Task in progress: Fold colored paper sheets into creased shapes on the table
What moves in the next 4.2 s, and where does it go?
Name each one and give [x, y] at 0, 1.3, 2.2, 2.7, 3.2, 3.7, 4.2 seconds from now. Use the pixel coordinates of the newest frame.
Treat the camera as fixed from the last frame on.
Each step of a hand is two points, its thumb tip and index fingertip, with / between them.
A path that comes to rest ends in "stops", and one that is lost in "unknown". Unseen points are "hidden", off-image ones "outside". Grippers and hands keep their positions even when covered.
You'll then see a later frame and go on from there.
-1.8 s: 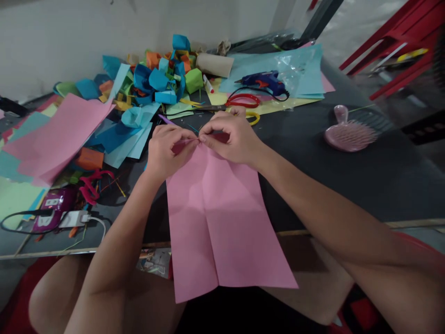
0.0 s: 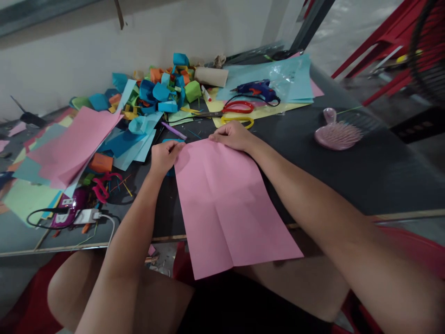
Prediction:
pink paper sheet: [222, 206] [216, 203] [215, 201] [214, 198] [210, 197] [208, 186] [201, 164]
left hand: [184, 141]/[181, 151] [185, 144]/[179, 156] [182, 143]/[183, 150] [182, 142]/[181, 152] [179, 141]/[179, 148] [184, 148]/[177, 133] [160, 133]/[164, 141]
right hand: [206, 137]/[222, 143] [204, 139]/[222, 144] [204, 139]/[216, 146] [201, 139]/[215, 145] [203, 135]/[217, 143] [211, 126]/[217, 131] [213, 116]/[221, 132]

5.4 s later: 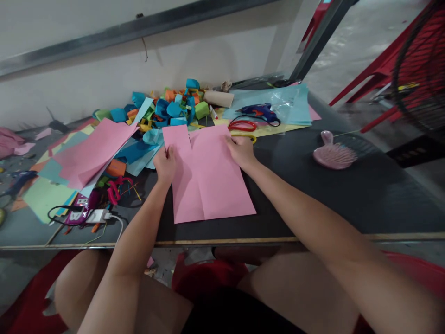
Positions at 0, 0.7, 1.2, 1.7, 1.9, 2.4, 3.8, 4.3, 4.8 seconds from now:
pink paper sheet: [206, 173] [211, 167] [209, 159] [215, 147] [216, 144] [213, 143] [216, 133] [211, 132] [219, 126]
left hand: [172, 146]/[172, 156] [173, 145]/[175, 151] [170, 146]/[171, 157] [173, 144]/[174, 149] [172, 145]/[173, 150] [164, 144]/[165, 149] [168, 145]/[172, 149] [168, 146]/[171, 154] [166, 147]/[169, 155]
right hand: [220, 134]/[236, 148] [226, 131]/[239, 148] [224, 138]/[235, 148] [230, 128]/[240, 144] [224, 131]/[235, 145] unknown

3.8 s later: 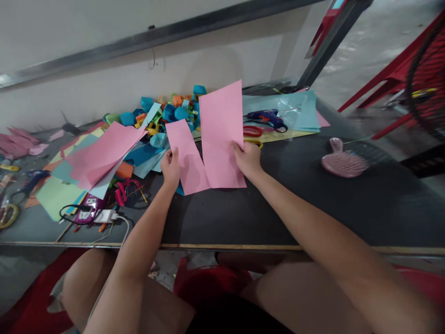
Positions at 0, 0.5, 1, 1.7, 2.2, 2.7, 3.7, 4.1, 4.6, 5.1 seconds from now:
pink paper sheet: [222, 137] [217, 136] [226, 131] [224, 127] [204, 143] [197, 162] [205, 144] [204, 143] [203, 143] [226, 124]
left hand: [175, 148]/[178, 152] [175, 149]/[177, 157] [172, 150]/[175, 158] [177, 157]/[172, 151] [185, 147]/[184, 146] [189, 150]/[188, 154] [201, 166]/[201, 164] [196, 157]/[197, 159] [198, 155]/[194, 166] [162, 143]/[158, 140]
right hand: [231, 142]/[240, 153] [228, 144]/[236, 156] [237, 138]/[243, 150] [238, 137]/[240, 148] [221, 149]/[229, 160] [218, 160]/[221, 132] [220, 146]/[221, 151] [222, 147]/[224, 138] [222, 147]/[221, 152] [241, 133]/[237, 137]

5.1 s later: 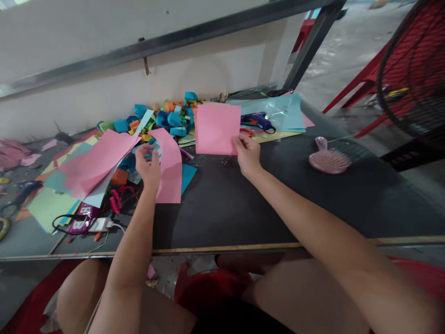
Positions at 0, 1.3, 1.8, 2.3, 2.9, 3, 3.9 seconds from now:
pink paper sheet: [218, 129] [197, 170] stops
pink paper half sheet: [169, 167] [131, 142] hidden hidden [98, 159] stops
bunch of blue paper scraps: [136, 162] [136, 162] [136, 162] [136, 162] [152, 157] [150, 157] [147, 157]
left hand: [157, 149]/[152, 147] [117, 136]/[121, 140] unknown
right hand: [232, 136]/[229, 141] [204, 174]/[200, 175] stops

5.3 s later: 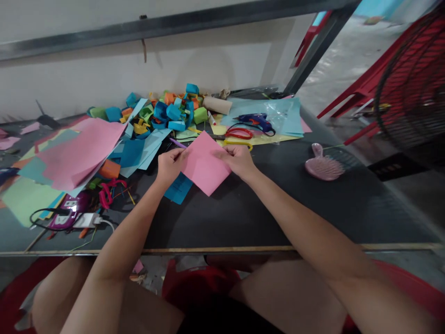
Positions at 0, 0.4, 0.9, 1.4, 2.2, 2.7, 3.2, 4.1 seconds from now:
pink paper sheet: [206, 163] [207, 163] [208, 162] [208, 162] [208, 162] [207, 161] [194, 159] [214, 152]
left hand: [190, 150]/[188, 158] [193, 152]/[190, 160] [193, 151]/[188, 162] [193, 152]/[191, 154] [191, 151]/[191, 154] [193, 152]/[190, 154] [167, 140]/[168, 146] [161, 143]/[155, 135]
right hand: [211, 153]/[227, 162] [213, 150]/[233, 160] [214, 149]/[238, 159] [213, 152]/[229, 160] [214, 150]/[234, 160] [214, 151]/[228, 160] [220, 152]/[220, 152] [222, 151]/[223, 152]

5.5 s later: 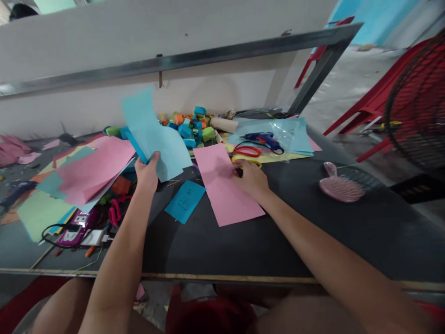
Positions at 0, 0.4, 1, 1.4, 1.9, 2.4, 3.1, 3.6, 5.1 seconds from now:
pink paper sheet: [226, 184] [225, 184] [226, 182] [237, 222] [225, 195] [221, 211] [225, 206] stops
bunch of blue paper scraps: [154, 141] [168, 142] [157, 147] [160, 166] [151, 160] [153, 169] [157, 167] [164, 172] [168, 178]
left hand: [158, 150]/[154, 150] [174, 159]/[170, 159] [152, 159]/[155, 150] [169, 173]/[159, 174] [152, 166]/[151, 157] [169, 167]/[159, 162] [163, 171]/[165, 170] [136, 170]/[140, 164] [194, 177]/[186, 171]
right hand: [233, 173]/[233, 166] [224, 174]/[221, 166] [218, 186]/[214, 170] [223, 197]/[221, 189] [217, 192]/[211, 185] [220, 208]/[206, 180] [219, 193]/[211, 180] [219, 191]/[212, 182] [220, 188]/[213, 180]

